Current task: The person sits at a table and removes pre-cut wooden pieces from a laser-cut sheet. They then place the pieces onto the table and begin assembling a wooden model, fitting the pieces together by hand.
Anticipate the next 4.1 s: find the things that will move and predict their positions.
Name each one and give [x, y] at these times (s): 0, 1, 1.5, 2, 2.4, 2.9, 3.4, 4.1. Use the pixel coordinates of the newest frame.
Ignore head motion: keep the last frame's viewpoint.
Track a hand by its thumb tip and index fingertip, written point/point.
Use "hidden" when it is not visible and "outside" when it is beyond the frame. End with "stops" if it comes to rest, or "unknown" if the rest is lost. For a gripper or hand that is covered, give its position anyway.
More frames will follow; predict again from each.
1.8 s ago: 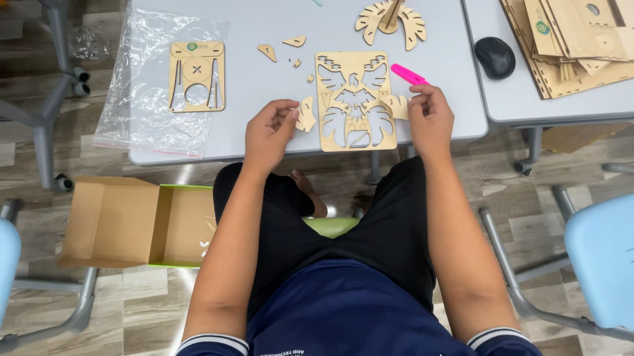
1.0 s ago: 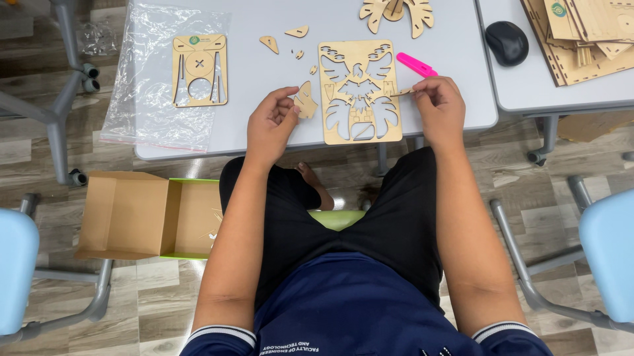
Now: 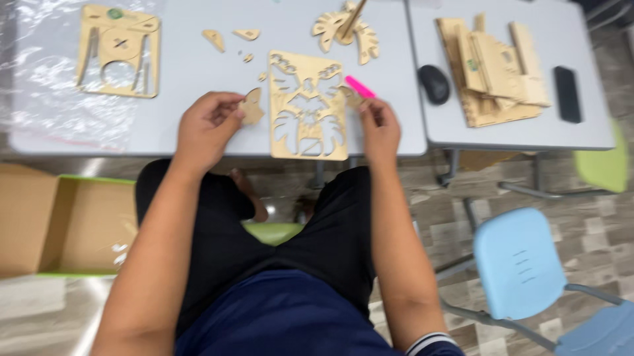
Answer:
wooden wing piece: [252, 107] [257, 106] [258, 110] [260, 110] [259, 110] [259, 110] [269, 111] [298, 68]
wooden wing piece: [350, 97] [332, 87] [327, 85] [331, 84] [332, 85] [330, 83] stops
left hand: [244, 113]/[244, 98] [249, 113]/[252, 101] [248, 114]/[252, 104] [249, 114]/[254, 102] [250, 113]/[254, 103] [250, 115]/[255, 104] [253, 115]/[254, 98] [257, 111]/[256, 96]
right hand: [362, 102]/[365, 96] [335, 102]/[334, 95] [330, 100]/[328, 90] [330, 96]/[332, 80] [330, 98]/[332, 72] [317, 111]/[325, 78] [284, 116]/[288, 90] [306, 79]/[307, 60]

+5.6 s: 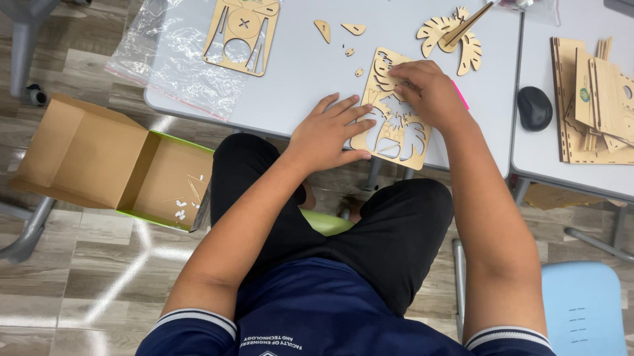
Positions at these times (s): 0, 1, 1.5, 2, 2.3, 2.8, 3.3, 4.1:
tiny wooden piece: [360, 72] [360, 72] [360, 72] [360, 72] [360, 72] [360, 72] [360, 72] [403, 67]
right hand: [397, 88]/[391, 73] [387, 91]/[389, 78] [365, 96]/[375, 63] [375, 117]/[390, 88] [370, 112]/[386, 89] [367, 105]/[381, 86] [370, 105]/[382, 89] [402, 72]/[406, 67]

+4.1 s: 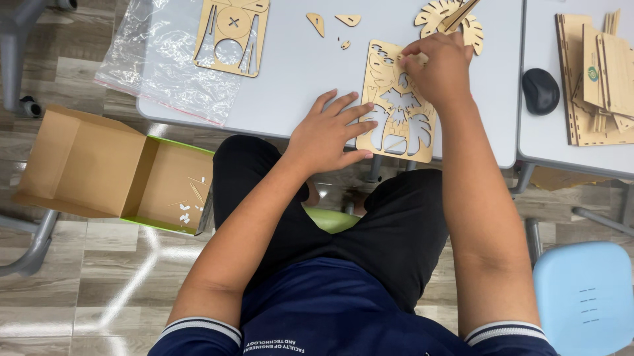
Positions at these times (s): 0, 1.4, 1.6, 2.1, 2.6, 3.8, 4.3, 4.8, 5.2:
tiny wooden piece: [346, 44] [346, 44] [346, 44] [365, 41] [381, 50] hidden hidden hidden hidden
right hand: [401, 61]/[405, 55] [375, 80]/[385, 57] [375, 67]/[381, 53] [367, 42]/[367, 36] [385, 52]/[386, 48] unknown

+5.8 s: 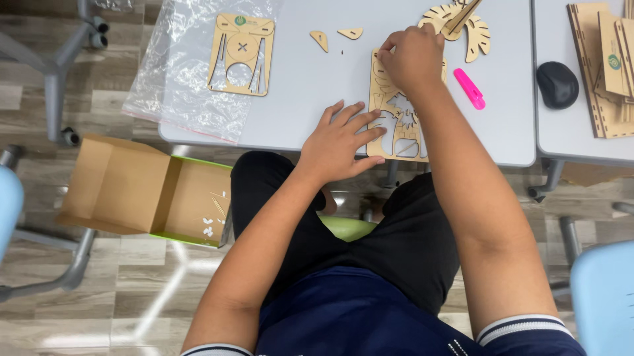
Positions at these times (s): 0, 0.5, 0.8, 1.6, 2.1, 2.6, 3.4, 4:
leaf-shaped wooden piece: [477, 38] [477, 38] [477, 38] [476, 37] [516, 5] [517, 0] [528, 5] [528, 17]
right hand: [381, 49]/[384, 50] [389, 56]/[391, 53] [426, 66]/[417, 44] [460, 50]/[471, 34] [502, 9]/outside [503, 13]/outside [507, 15]/outside [490, 79]/[510, 61]

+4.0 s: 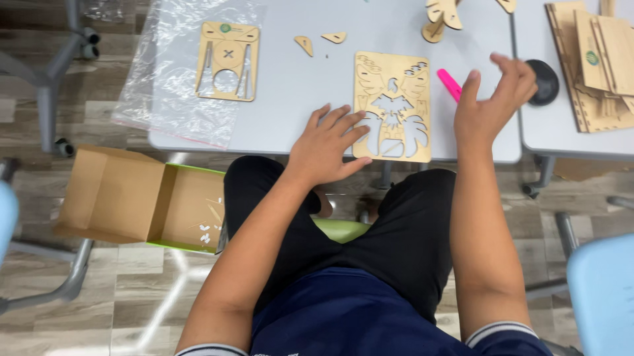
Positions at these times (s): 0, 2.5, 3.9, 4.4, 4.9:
triangular slotted wooden piece: [304, 44] [285, 39] [371, 95] [339, 105] [387, 137]
left hand: [370, 160]/[366, 127] [279, 22]/[278, 32] [358, 99]/[365, 88] [334, 119]/[339, 95] [376, 144]/[378, 136]
right hand: [474, 78]/[492, 60] [432, 103]/[430, 103] [440, 91]/[436, 96] stops

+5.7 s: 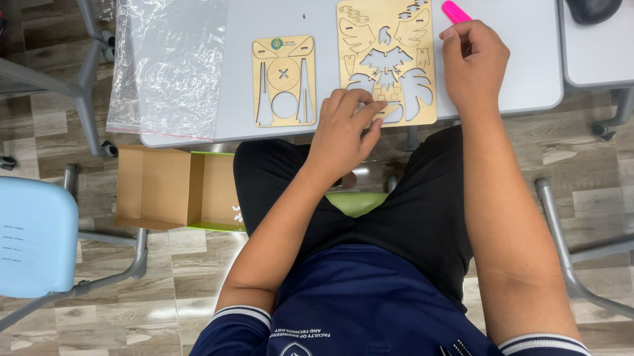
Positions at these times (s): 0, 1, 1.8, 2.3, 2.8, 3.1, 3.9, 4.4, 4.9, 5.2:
triangular slotted wooden piece: outside outside outside outside outside [392, 113] [391, 115] [391, 117] [388, 107] [391, 111]
left hand: [378, 123]/[383, 104] [387, 98]/[378, 101] [382, 140]/[383, 110] [291, 34]/[285, 16] [335, 5]/outside [400, 126]/[397, 107] [399, 125]/[388, 108] [401, 141]/[388, 108] [402, 148]/[394, 108] [387, 142]/[390, 112]
right hand: [451, 33]/[447, 37] [398, 102]/[398, 82] [392, 109]/[391, 80] [407, 79]/[410, 59] [412, 63]/[413, 57] [409, 63]/[413, 58] [414, 56]/[419, 55] [416, 56]/[419, 55] stops

